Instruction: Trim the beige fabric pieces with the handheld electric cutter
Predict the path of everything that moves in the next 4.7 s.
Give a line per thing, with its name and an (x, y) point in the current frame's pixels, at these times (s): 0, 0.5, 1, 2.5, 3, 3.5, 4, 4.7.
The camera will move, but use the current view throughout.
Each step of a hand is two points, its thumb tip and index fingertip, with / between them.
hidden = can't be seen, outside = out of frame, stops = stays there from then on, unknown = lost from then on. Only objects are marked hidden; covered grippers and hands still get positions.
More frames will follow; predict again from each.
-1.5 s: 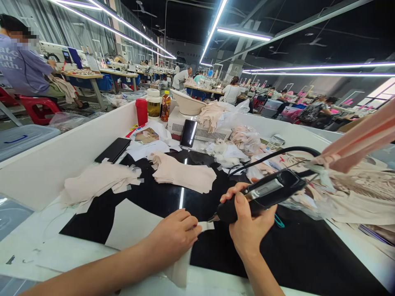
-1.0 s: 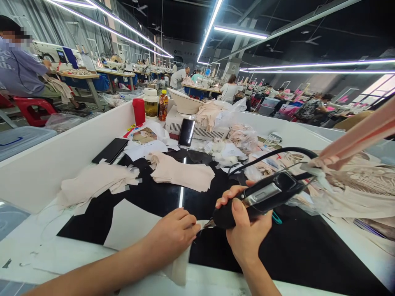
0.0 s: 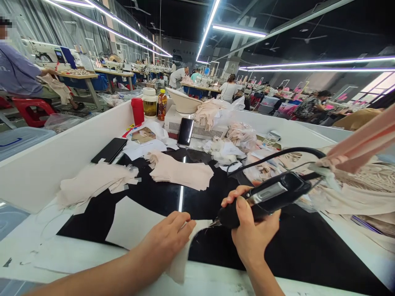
black handheld electric cutter: (265, 199) (278, 217) (282, 226) (257, 198) (250, 192) (247, 195) (248, 202) (243, 194)
beige fabric piece: (151, 230) (159, 218) (157, 219) (160, 219) (161, 218) (162, 216) stops
left hand: (183, 230)/(194, 225) (175, 229)/(195, 225) (182, 231)/(192, 229) (200, 277)/(203, 237) (200, 278)/(203, 238) (194, 264)/(200, 236) (191, 256)/(193, 232) (188, 265)/(192, 235)
right hand: (235, 193)/(253, 186) (239, 206)/(265, 200) (238, 213)/(267, 207) (229, 192)/(246, 184) (221, 187)/(239, 179) (217, 191)/(235, 183) (216, 198)/(238, 189) (214, 192)/(233, 183)

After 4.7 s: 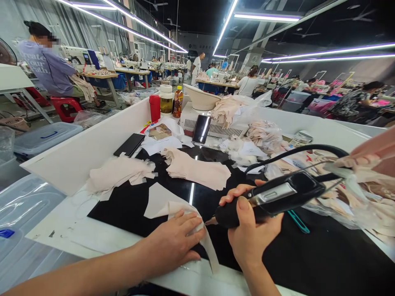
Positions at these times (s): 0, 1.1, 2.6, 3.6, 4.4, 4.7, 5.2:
black handheld electric cutter: (270, 198) (276, 188) (299, 227) (302, 228) (281, 209) (278, 204) (271, 196)
beige fabric piece: (179, 210) (184, 216) (175, 224) (173, 221) stops
left hand: (201, 261)/(206, 233) (178, 222)/(193, 223) (209, 255)/(210, 259) (199, 247)/(205, 238) (199, 249)/(207, 237) stops
right hand: (236, 192)/(257, 185) (241, 183)/(260, 177) (251, 218)/(271, 203) (250, 220)/(272, 206) (240, 203)/(261, 192) (239, 196)/(260, 187) (234, 190)/(255, 181)

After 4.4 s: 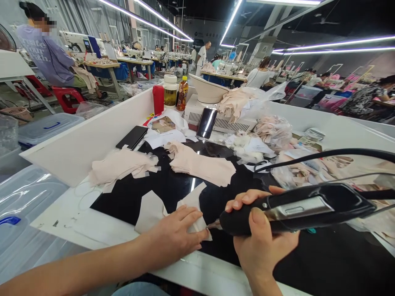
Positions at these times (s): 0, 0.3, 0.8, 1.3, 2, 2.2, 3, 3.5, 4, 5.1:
black handheld electric cutter: (295, 210) (291, 205) (283, 195) (271, 193) (284, 205) (284, 204) (276, 197) (265, 189) (254, 181) (250, 182)
beige fabric piece: (174, 215) (174, 215) (174, 215) (175, 224) (182, 237) (181, 238) (183, 238) (184, 239) (183, 238) (177, 234)
left hand: (200, 243)/(209, 232) (203, 244)/(208, 232) (203, 244)/(208, 233) (206, 253)/(209, 234) (194, 223)/(200, 220) (193, 229)/(200, 223) (194, 235)/(203, 225) (195, 235)/(202, 225) (195, 233)/(203, 224) (186, 209)/(193, 208)
right hand: (248, 201)/(272, 191) (247, 194)/(271, 185) (242, 187)/(265, 179) (235, 186)/(256, 178) (240, 197)/(263, 186) (241, 198)/(264, 186) (237, 190)/(260, 181) (232, 183)/(254, 176) (224, 176)/(246, 171) (220, 178)/(240, 170)

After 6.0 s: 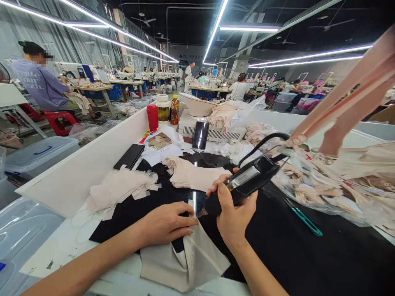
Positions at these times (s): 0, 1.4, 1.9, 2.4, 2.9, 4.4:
black handheld electric cutter: (242, 183) (317, 185) stops
beige fabric piece: (185, 257) (204, 260) (195, 220) (199, 179) (198, 179) (202, 178)
left hand: (192, 232)/(200, 225) (222, 251)/(228, 257) (183, 190)/(189, 190) (183, 159)/(182, 153) (165, 162)/(167, 160) unknown
right hand: (217, 182)/(233, 175) (208, 220)/(191, 221) (190, 194)/(197, 207) (208, 174)/(209, 170) (217, 178)/(215, 170) (185, 234)/(183, 228)

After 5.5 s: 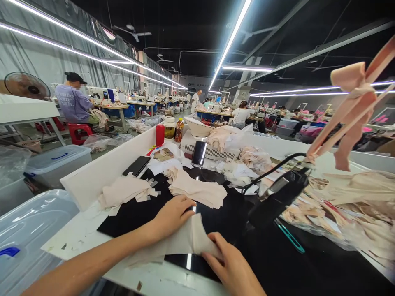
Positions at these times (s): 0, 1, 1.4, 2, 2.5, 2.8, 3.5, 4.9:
black handheld electric cutter: (279, 197) (279, 197) (249, 185) (244, 188) (243, 189) (245, 188) (246, 188) (239, 189)
beige fabric piece: (179, 240) (199, 265) (196, 266) (195, 264) (194, 265) (192, 263) (185, 258) (185, 258)
left hand: (194, 214)/(199, 213) (216, 263)/(214, 244) (219, 267)/(215, 247) (220, 265)/(215, 245) (219, 265)/(215, 245) (217, 265)/(214, 246) (214, 260)/(212, 244) (213, 257)/(212, 245)
right hand: (204, 254)/(205, 250) (253, 197)/(270, 186) (232, 188)/(245, 184) (229, 193)/(240, 187) (229, 193)/(239, 188) (229, 192)/(239, 187) (227, 192)/(238, 188) (221, 194)/(231, 188)

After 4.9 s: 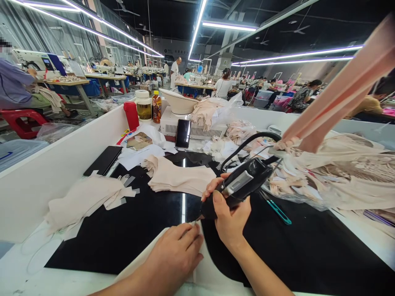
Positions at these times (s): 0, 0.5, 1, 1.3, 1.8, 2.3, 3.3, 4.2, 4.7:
black handheld electric cutter: (238, 187) (250, 187) (308, 225) (296, 228) (292, 226) (300, 223) (288, 224) (296, 234) (303, 232)
beige fabric piece: (175, 259) (175, 258) (165, 243) (159, 246) (157, 244) (157, 242) (155, 242) (157, 241) (166, 238)
left hand: (205, 251)/(203, 236) (202, 249)/(201, 236) (191, 246)/(195, 234) (219, 285)/(219, 268) (213, 276)/(214, 256) (211, 274)/(214, 255) (210, 271)/(213, 255) (206, 264)/(212, 256) (197, 257)/(207, 256)
right hand: (211, 189)/(223, 179) (223, 189)/(234, 178) (268, 227)/(275, 207) (259, 230)/(267, 211) (254, 230)/(263, 210) (260, 227)/(266, 208) (251, 229)/(260, 210) (255, 239)/(264, 218) (263, 235)/(271, 214)

